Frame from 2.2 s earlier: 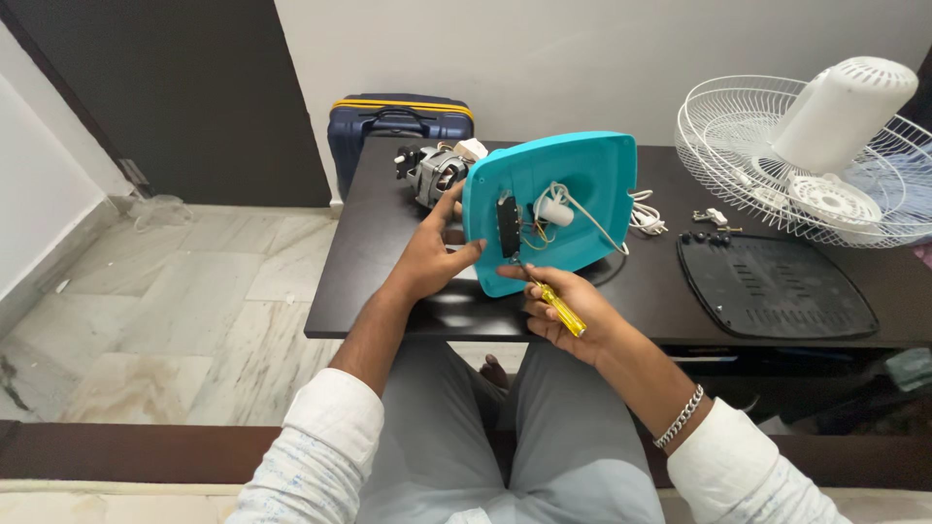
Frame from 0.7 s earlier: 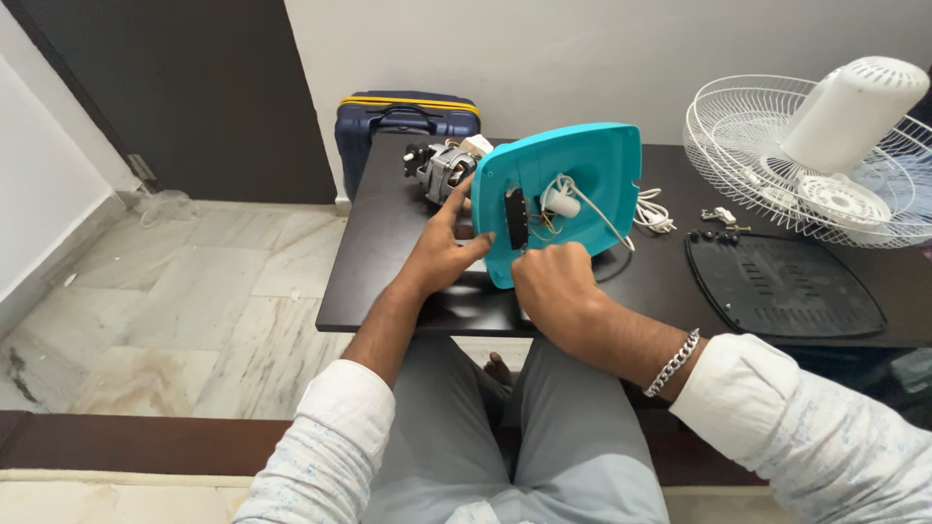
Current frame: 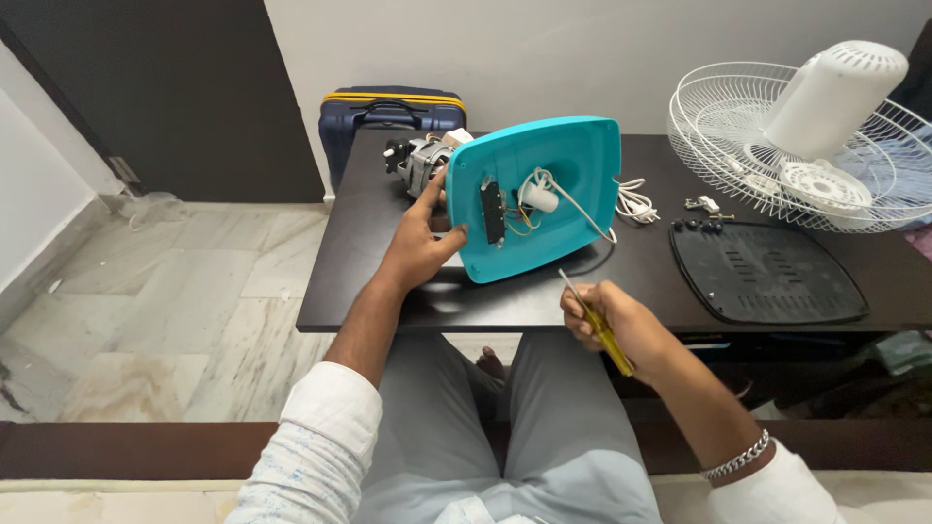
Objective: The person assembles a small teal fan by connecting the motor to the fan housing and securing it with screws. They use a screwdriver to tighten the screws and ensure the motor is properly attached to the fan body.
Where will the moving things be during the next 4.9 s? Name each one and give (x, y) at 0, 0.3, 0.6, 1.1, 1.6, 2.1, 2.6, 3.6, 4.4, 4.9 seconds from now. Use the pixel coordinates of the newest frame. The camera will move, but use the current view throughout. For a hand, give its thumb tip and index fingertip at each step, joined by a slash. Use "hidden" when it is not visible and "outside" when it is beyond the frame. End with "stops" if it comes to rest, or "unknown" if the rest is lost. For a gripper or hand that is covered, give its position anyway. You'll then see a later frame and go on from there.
yellow-handled screwdriver: (599, 323) (564, 327) (547, 317) (539, 306) (539, 292) (537, 291) (539, 294) (515, 258) (540, 238) (506, 244)
left hand: (463, 234)/(450, 164) (462, 233)/(450, 164) (464, 232)/(452, 162) (462, 233)/(454, 162) (460, 234)/(453, 161) (461, 235)/(454, 163) (462, 235)/(455, 164) (468, 234)/(459, 161) (446, 209)/(409, 148) (476, 252)/(479, 239)
right hand: (579, 289)/(581, 313) (575, 293)/(551, 297) (545, 288)/(509, 286) (528, 279)/(501, 287) (524, 269)/(515, 275) (521, 271)/(517, 272) (525, 271)/(521, 271) (530, 266)/(529, 276) (526, 239)/(535, 232) (485, 250)/(497, 237)

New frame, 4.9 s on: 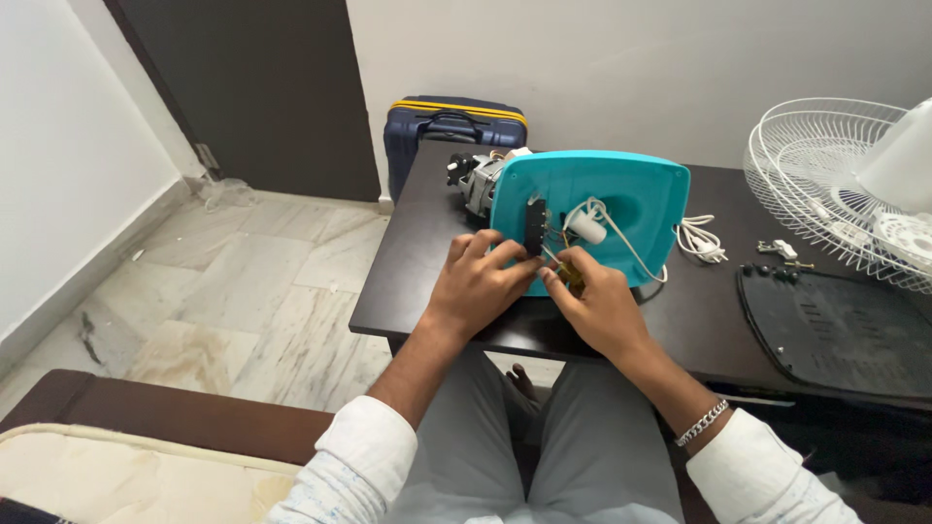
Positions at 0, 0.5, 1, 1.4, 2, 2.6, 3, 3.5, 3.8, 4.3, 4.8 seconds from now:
yellow-handled screwdriver: (565, 269) (562, 273) (592, 278) (675, 296) (850, 336) (809, 343) (823, 322) (672, 257) (624, 252) (621, 250) (632, 252)
small silver screw: hidden hidden (554, 264) (639, 283) (775, 342) (772, 350) stops
left hand: (532, 274)/(537, 261) (531, 268)/(522, 268) (553, 273)/(549, 265) (638, 281)/(645, 276) (765, 341)/(778, 331) (737, 325)/(747, 312) (738, 299)/(750, 287) (574, 210)/(580, 187) (580, 228)/(573, 200) (580, 226)/(563, 217) (579, 211)/(569, 195)
right hand: (543, 274)/(555, 260) (539, 278)/(551, 265) (558, 280)/(565, 262) (638, 295)/(645, 284) (817, 341)/(815, 329) (792, 351)/(786, 333) (795, 327)/(801, 303) (674, 271)/(667, 250) (620, 252)/(616, 227) stops

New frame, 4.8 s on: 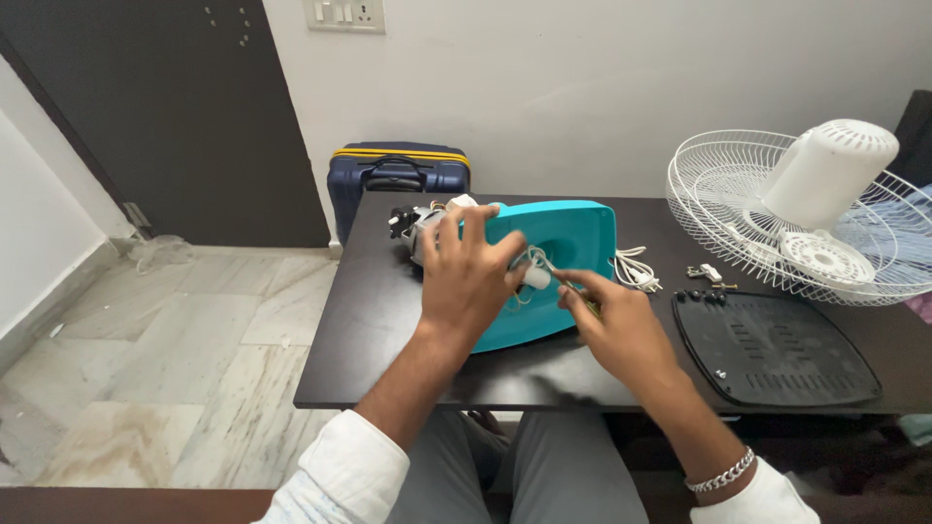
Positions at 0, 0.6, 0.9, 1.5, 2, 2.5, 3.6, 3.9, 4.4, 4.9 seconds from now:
teal fan base: (530, 274) (547, 285) (548, 287) (553, 281) (529, 264) (524, 263) stops
yellow-handled screwdriver: (580, 294) (585, 288) (588, 289) (576, 272) hidden hidden (608, 328) (598, 319) (562, 290) (568, 290)
white cylindrical capacitor: (536, 277) (553, 284) (554, 285) (555, 275) (532, 257) (525, 256) (525, 264) (525, 265) (517, 260) (520, 260)
left hand: (524, 259)/(513, 246) (516, 235)/(530, 213) (517, 236)/(532, 213) (517, 233)/(538, 208) (482, 219)/(505, 194) (480, 216)/(502, 193) (490, 212)/(499, 192) (499, 211)/(501, 195) stops
right hand: (563, 294)/(558, 272) (589, 292)/(574, 272) (587, 293)/(573, 274) (590, 277)/(574, 280) (561, 254)/(548, 266) (560, 265)/(553, 242) (602, 316)/(583, 307) (592, 287)/(555, 293) (548, 260)/(524, 270) (554, 259)/(528, 269)

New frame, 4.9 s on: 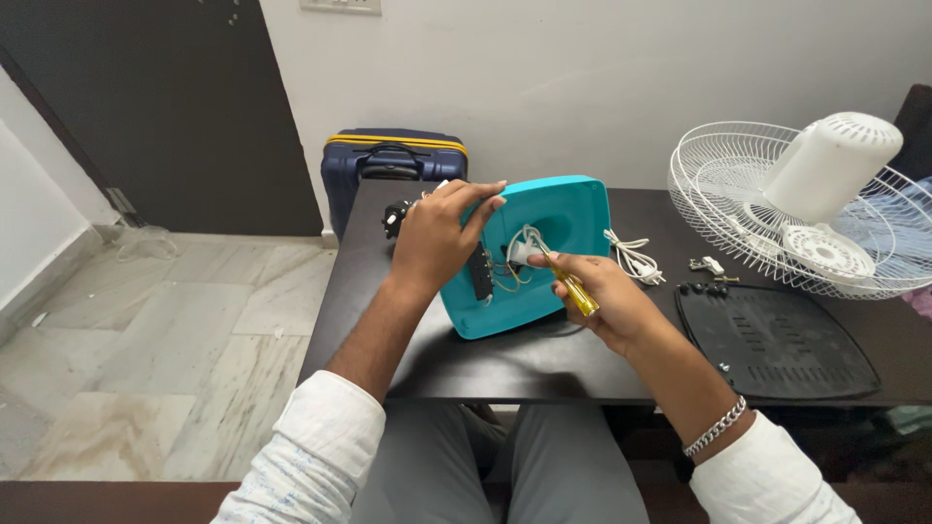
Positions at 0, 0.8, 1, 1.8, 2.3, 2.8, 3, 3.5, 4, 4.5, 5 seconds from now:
yellow-handled screwdriver: (571, 284) (573, 260) (576, 269) (600, 283) (617, 292) (607, 298) (587, 277) (575, 273) (573, 271) stops
left hand: (500, 201)/(502, 186) (496, 201)/(506, 184) (495, 200)/(505, 185) (495, 196)/(502, 180) (511, 205)/(501, 189) (530, 261)/(533, 229) (526, 250)/(522, 237) stops
right hand: (557, 252)/(530, 262) (551, 240)/(537, 251) (547, 251)/(557, 264) (572, 268)/(575, 268) (621, 312)/(609, 260) (605, 311)/(609, 281) (588, 291)/(588, 260) (566, 277)/(570, 252) (564, 275)/(569, 254) (560, 271)/(565, 250) (556, 271)/(564, 252)

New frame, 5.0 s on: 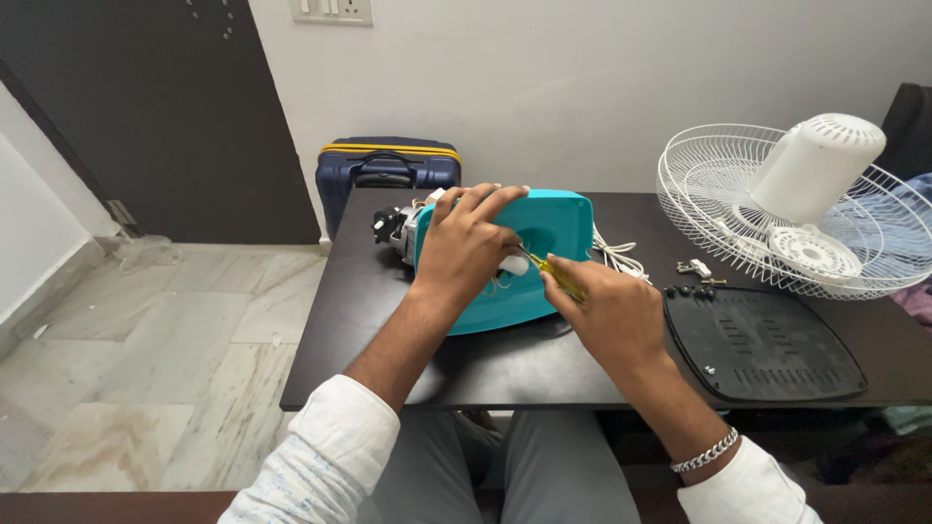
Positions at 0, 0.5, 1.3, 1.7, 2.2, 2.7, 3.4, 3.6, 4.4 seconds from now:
yellow-handled screwdriver: (555, 274) (553, 268) (541, 261) (550, 248) (559, 255) (545, 253) (549, 253) stops
left hand: (518, 256)/(515, 250) (519, 253)/(514, 250) (498, 222)/(493, 171) (480, 209)/(476, 193) (478, 213)/(476, 197) stops
right hand: (542, 279)/(550, 259) (545, 276)/(546, 252) (551, 266)/(552, 266) (562, 251)/(564, 261) (559, 259)/(555, 255) (559, 266)/(550, 250) (570, 271)/(557, 238) (555, 271)/(560, 251) (556, 268)/(560, 261)

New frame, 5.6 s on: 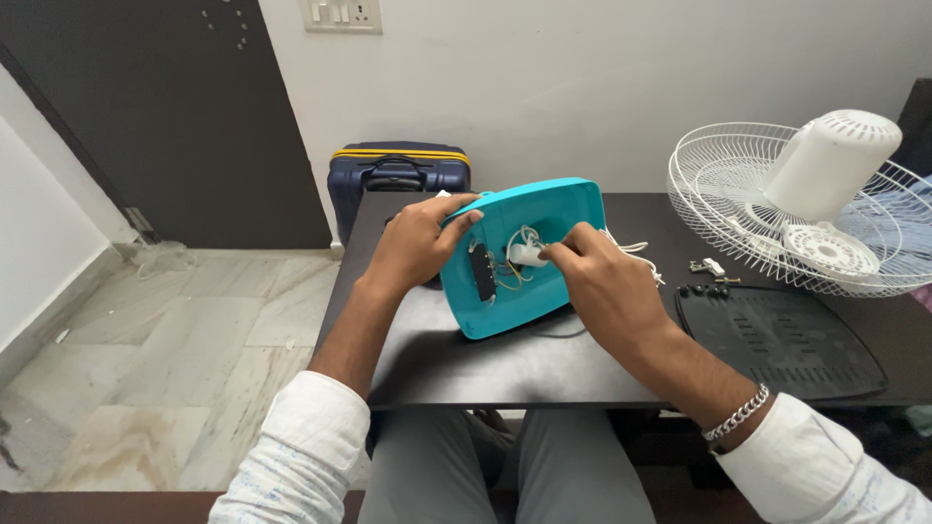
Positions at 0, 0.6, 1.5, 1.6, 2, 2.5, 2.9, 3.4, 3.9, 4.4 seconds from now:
right hand: (569, 265)/(550, 250) (559, 257)/(564, 242) (556, 259)/(566, 243) (564, 256)/(572, 242) (581, 277)/(546, 249) (573, 266)/(557, 244) (587, 255)/(562, 219) (537, 251)/(556, 229) (524, 250)/(538, 241) (535, 250)/(540, 241)

